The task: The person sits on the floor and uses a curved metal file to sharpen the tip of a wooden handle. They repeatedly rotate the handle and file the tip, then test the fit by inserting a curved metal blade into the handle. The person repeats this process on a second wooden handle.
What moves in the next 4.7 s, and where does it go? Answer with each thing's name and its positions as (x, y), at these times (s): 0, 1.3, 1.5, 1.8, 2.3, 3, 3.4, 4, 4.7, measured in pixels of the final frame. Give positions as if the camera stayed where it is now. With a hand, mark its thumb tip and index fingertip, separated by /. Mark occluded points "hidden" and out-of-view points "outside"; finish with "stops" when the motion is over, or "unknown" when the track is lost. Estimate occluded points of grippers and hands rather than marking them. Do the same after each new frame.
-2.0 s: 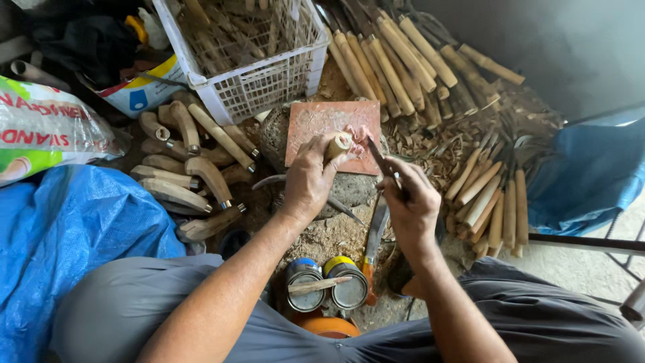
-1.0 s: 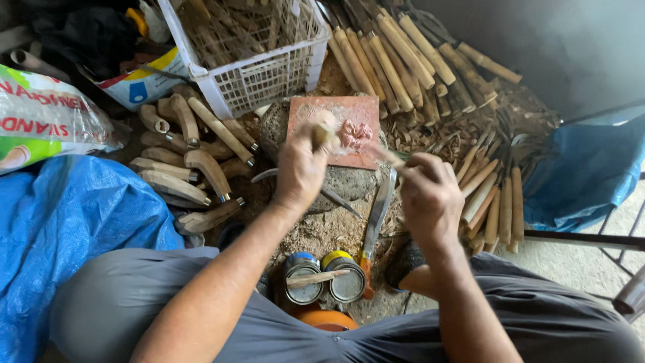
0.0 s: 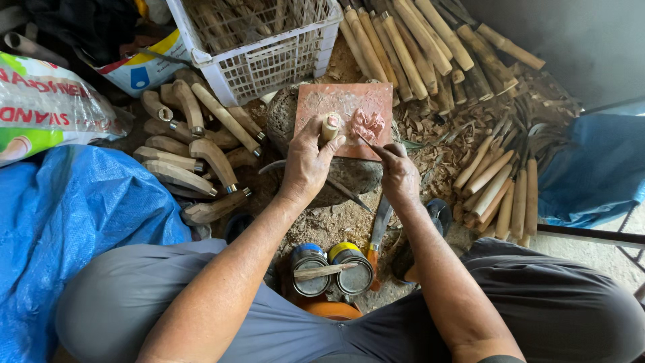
straight wooden handle: (329, 129) (350, 133) (350, 134) (339, 133) (307, 115) (307, 131) (326, 164) (359, 168) (369, 175)
curved metal sickle blade: (333, 183) (333, 183) (333, 183) (333, 183) (333, 183) (333, 183) (343, 161) (591, 276) (507, 213)
left hand: (343, 137)/(337, 122) (360, 147)/(351, 122) (359, 146)/(352, 122) (349, 128)/(347, 120) (326, 116)/(313, 93) (325, 137)/(316, 112) (344, 174)/(337, 149) (370, 178)/(366, 163) (378, 186)/(376, 167)
right hand: (381, 154)/(371, 145) (393, 174)/(390, 153) (397, 174)/(391, 154) (414, 174)/(401, 159) (376, 160)/(369, 146) (343, 191)/(337, 165) (347, 181)/(346, 175) (512, 191)/(517, 189) (470, 176)/(477, 173)

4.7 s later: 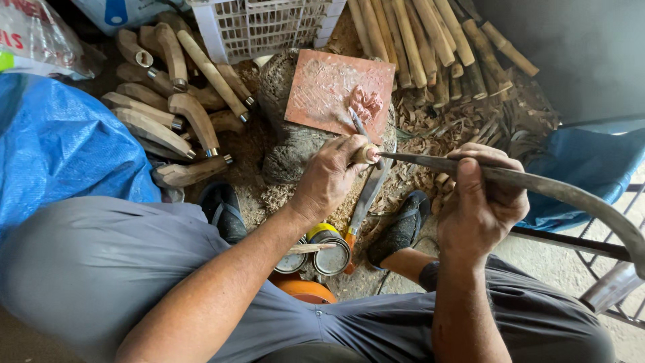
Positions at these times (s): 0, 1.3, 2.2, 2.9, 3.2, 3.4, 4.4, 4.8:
straight wooden handle: (362, 154) (365, 161) (365, 160) (369, 161) (371, 161) stops
curved metal sickle blade: (539, 185) (522, 206) (523, 209) (553, 194) (545, 190) (540, 190) (544, 218) (529, 225)
left hand: (369, 167)/(370, 146) (366, 163)/(371, 151) (365, 162)/(369, 150) (381, 175)/(379, 156) (385, 177)/(384, 156) (385, 178)/(385, 156) (382, 178)/(380, 153) (377, 175)/(376, 151)
right hand: (468, 163)/(476, 160) (434, 169)/(445, 167) (447, 171)/(456, 172) (505, 181)/(505, 176) (506, 182)/(506, 177) (500, 178)/(505, 174) (497, 190)/(508, 189) (474, 185)/(489, 187)

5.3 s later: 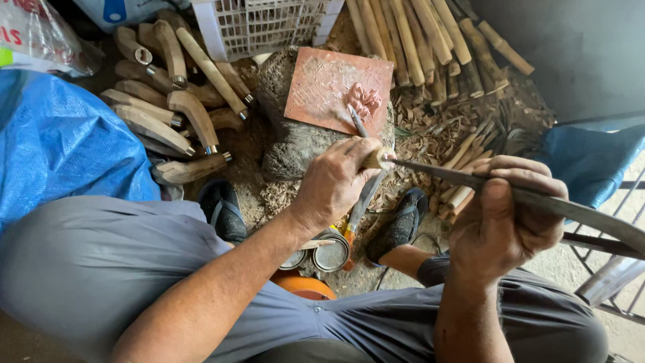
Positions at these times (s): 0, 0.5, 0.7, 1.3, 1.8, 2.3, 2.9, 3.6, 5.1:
curved metal sickle blade: (544, 203) (554, 220) (552, 201) (551, 201) (544, 208) (553, 221) (549, 224) (541, 226) (544, 222)
left hand: (383, 172)/(380, 149) (381, 172)/(380, 148) (385, 174)/(383, 151) (387, 173)/(382, 149) (379, 170)/(377, 146) (376, 171)/(375, 145) (375, 171)/(375, 144) (370, 169)/(375, 140) (375, 178)/(380, 146)
right hand: (498, 184)/(505, 182) (520, 196)/(527, 193) (528, 183)/(529, 181) (515, 182)/(513, 177) (492, 184)/(499, 179) (507, 200)/(521, 195) (505, 197)/(517, 194) (501, 198)/(518, 197) (497, 199)/(514, 194)

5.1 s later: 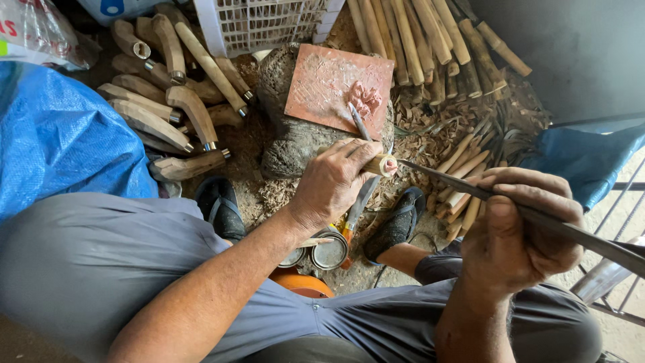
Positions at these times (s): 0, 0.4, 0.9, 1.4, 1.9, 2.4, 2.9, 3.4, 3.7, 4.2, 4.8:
straight wooden handle: (378, 164) (376, 162) (375, 163) (373, 163) (376, 163) (338, 136) (363, 150) (367, 151) (366, 152) (318, 111) (322, 107)
curved metal sickle blade: (544, 221) (539, 220) (539, 206) (534, 211) (529, 222) (534, 196) (551, 190) (550, 194) (542, 194) (451, 147) (446, 138)
left hand: (375, 176)/(381, 144) (378, 175)/(380, 147) (374, 176)/(378, 143) (373, 176)/(377, 145) (374, 176)/(378, 143) (363, 155)/(371, 135) (364, 156)/(367, 129) (373, 166)/(371, 133) (375, 168)/(374, 134) (336, 119)/(330, 102) (339, 113)/(335, 94)
right hand: (498, 198)/(515, 193) (491, 200)/(507, 194) (493, 184)/(503, 186) (457, 185)/(470, 181) (473, 203)/(488, 195) (499, 176)/(501, 176) (527, 165)/(526, 174) (519, 173)/(515, 173) (504, 172)/(505, 170) (428, 128)/(429, 126) (428, 122)/(430, 120)

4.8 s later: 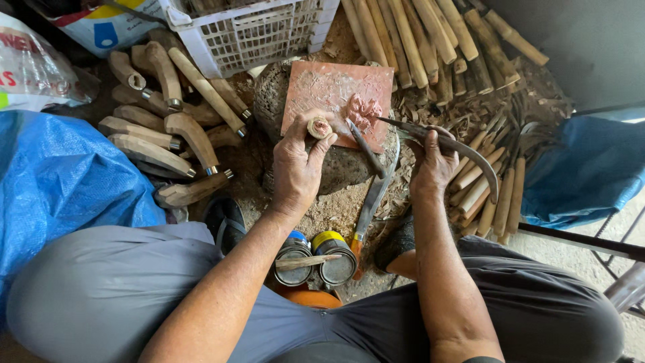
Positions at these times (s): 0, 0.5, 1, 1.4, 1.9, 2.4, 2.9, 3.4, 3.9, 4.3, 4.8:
straight wooden handle: (317, 130) (317, 128) (321, 130) (322, 129) (329, 134) (345, 139) (337, 135) (338, 134) (338, 135) (338, 133) (348, 134)
curved metal sickle blade: (453, 144) (449, 146) (450, 147) (445, 145) (453, 144) (463, 143) (443, 145) (440, 146) (437, 144) (439, 144) (453, 132)
left hand: (336, 135)/(330, 116) (336, 133)/(330, 116) (338, 136)/(331, 116) (339, 137)/(333, 116) (347, 141)/(343, 120) (350, 152)/(346, 122) (343, 150)/(338, 119) (344, 149)/(338, 117) (343, 148)/(337, 117) (343, 146)/(337, 116) (355, 148)/(352, 120)
right hand: (434, 129)/(436, 125) (434, 129)/(434, 127) (436, 132)/(438, 130) (430, 129)/(431, 125) (442, 130)/(439, 128) (445, 128)/(445, 126) (425, 126)/(426, 121) (424, 130)/(423, 126) (419, 128)/(420, 123) (423, 128)/(421, 125) (451, 123)/(444, 125)

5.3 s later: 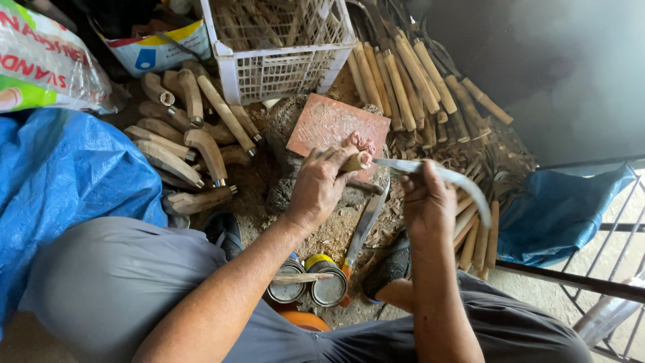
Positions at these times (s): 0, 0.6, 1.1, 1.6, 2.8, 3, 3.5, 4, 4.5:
straight wooden handle: (355, 162) (365, 166) (371, 171) (372, 172) (372, 172) (376, 177) (375, 176) (365, 169) (364, 176)
curved metal sickle blade: (443, 173) (501, 216) (483, 281) (487, 227) (519, 237) (531, 235) (531, 236) (499, 268) (508, 242)
left hand: (356, 175)/(357, 151) (370, 182)/(373, 156) (372, 192)/(377, 163) (371, 190)/(375, 160) (371, 191)/(378, 162) (376, 196)/(386, 166) (374, 193)/(381, 163) (369, 188)/(373, 160) (365, 194)/(368, 160)
right hand: (432, 164)/(429, 165) (447, 203)/(449, 190) (420, 230)/(417, 219) (455, 218)/(461, 207) (454, 211)/(457, 199) (469, 215)/(471, 203) (484, 215)/(485, 207) (437, 235)/(446, 220) (467, 228)/(472, 212)

